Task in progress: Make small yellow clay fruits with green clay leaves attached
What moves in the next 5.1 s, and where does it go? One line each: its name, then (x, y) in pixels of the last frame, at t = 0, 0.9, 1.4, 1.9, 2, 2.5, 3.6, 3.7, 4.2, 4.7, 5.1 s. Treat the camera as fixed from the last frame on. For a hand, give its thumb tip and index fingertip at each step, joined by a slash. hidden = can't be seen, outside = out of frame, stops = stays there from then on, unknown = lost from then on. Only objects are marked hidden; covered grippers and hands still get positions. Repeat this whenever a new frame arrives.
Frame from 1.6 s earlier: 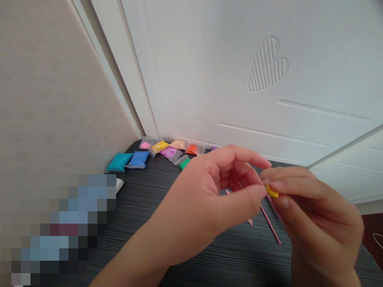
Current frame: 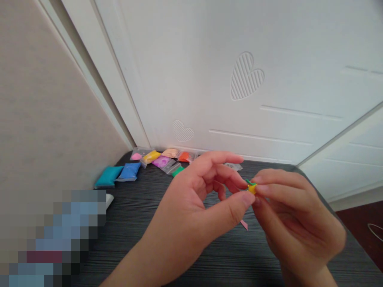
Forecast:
yellow clay fruit with green leaf: (252, 188) (246, 193) (246, 192) (247, 191) (249, 190) (250, 191) (213, 212) (211, 211) stops
left hand: (254, 199)/(247, 163) (245, 196)/(246, 169) (247, 195)/(248, 171) (243, 193)/(244, 169) (242, 194)/(242, 165) (237, 202)/(256, 178) (210, 213)/(218, 199) (207, 212)/(215, 200) (206, 220)/(216, 206) (205, 215)/(214, 199) (205, 215)/(214, 199)
right hand: (254, 199)/(259, 191) (255, 204)/(250, 194) (255, 199)/(251, 192) (253, 200)/(253, 191) (255, 197)/(255, 192) (253, 198)/(255, 192) (233, 205)/(228, 202) (228, 210)/(223, 207) (223, 214)/(219, 212) (230, 210)/(222, 200) (228, 214)/(228, 212)

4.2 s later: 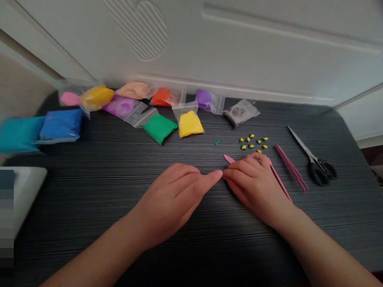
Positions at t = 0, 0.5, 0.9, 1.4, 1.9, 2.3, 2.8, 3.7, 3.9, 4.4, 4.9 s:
yellow clay fruit with green leaf: (211, 182) (210, 181) (209, 179) (206, 178) stops
left hand: (203, 192)/(220, 175) (202, 185)/(215, 164) (202, 184)/(215, 163) (199, 181)/(210, 159) (200, 180)/(210, 158) (199, 180)/(208, 159) (187, 164)/(188, 144) (185, 160)/(186, 144) stops
right hand: (228, 180)/(222, 177) (240, 177)/(228, 165) (237, 183)/(237, 181) (244, 178)/(234, 167) (231, 203)/(236, 198) (237, 194)/(229, 188) (238, 194)/(225, 187) (239, 190)/(225, 182) (239, 193)/(225, 186) (234, 197)/(226, 195) (233, 201)/(228, 198)

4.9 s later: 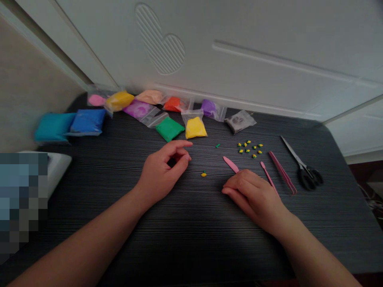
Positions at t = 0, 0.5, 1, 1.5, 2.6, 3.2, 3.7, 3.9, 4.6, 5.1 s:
right hand: (228, 194)/(224, 192) (228, 192)/(223, 189) (234, 190)/(220, 185) (229, 194)/(222, 190) (228, 195)/(221, 192) (227, 198)/(227, 195) (224, 205)/(230, 199) (227, 197)/(224, 194) (230, 194)/(221, 188) (227, 196)/(222, 192)

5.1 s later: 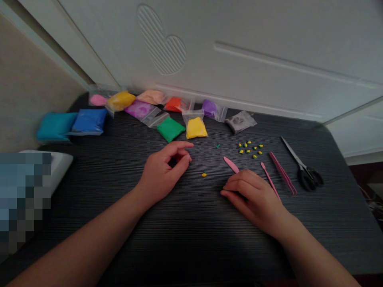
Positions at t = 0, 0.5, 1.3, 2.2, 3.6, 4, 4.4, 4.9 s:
left hand: (189, 158)/(192, 147) (190, 158)/(192, 147) (189, 159)/(192, 147) (190, 158)/(192, 147) (186, 152)/(187, 142) (180, 145)/(183, 140) (165, 134)/(170, 137) (125, 116)/(134, 121)
right hand: (227, 196)/(222, 192) (226, 199)/(229, 197) (233, 191)/(224, 186) (229, 195)/(228, 190) (230, 194)/(229, 193) (231, 190)/(225, 187) (228, 192)/(230, 194) (229, 190)/(225, 189)

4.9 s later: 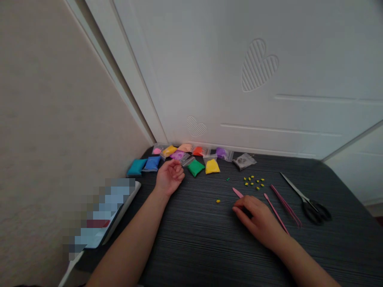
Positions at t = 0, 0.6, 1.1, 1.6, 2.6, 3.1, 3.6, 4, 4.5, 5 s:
left hand: (176, 161)/(180, 163) (185, 164)/(187, 166) (190, 163)/(192, 166) (192, 165)/(194, 169) stops
right hand: (237, 211)/(235, 211) (237, 210)/(232, 207) (239, 208)/(234, 206) (239, 208)/(232, 204) (238, 210)/(241, 216) (239, 211)/(236, 210) (238, 210)/(235, 210) (239, 210)/(235, 210) (239, 210)/(234, 210) (239, 211)/(241, 216)

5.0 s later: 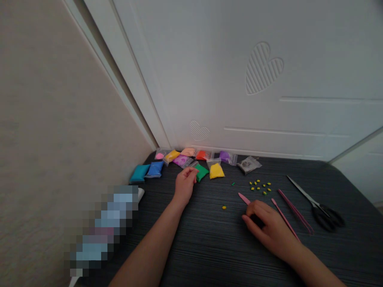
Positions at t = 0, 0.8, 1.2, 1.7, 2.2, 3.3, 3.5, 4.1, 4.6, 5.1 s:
right hand: (247, 219)/(249, 223) (247, 218)/(244, 218) (248, 215)/(239, 210) (246, 218)/(242, 218) (245, 219)/(243, 219) (245, 219)/(241, 217) (245, 218)/(244, 220) (245, 218)/(244, 220) (246, 218)/(239, 215) (246, 216)/(238, 210)

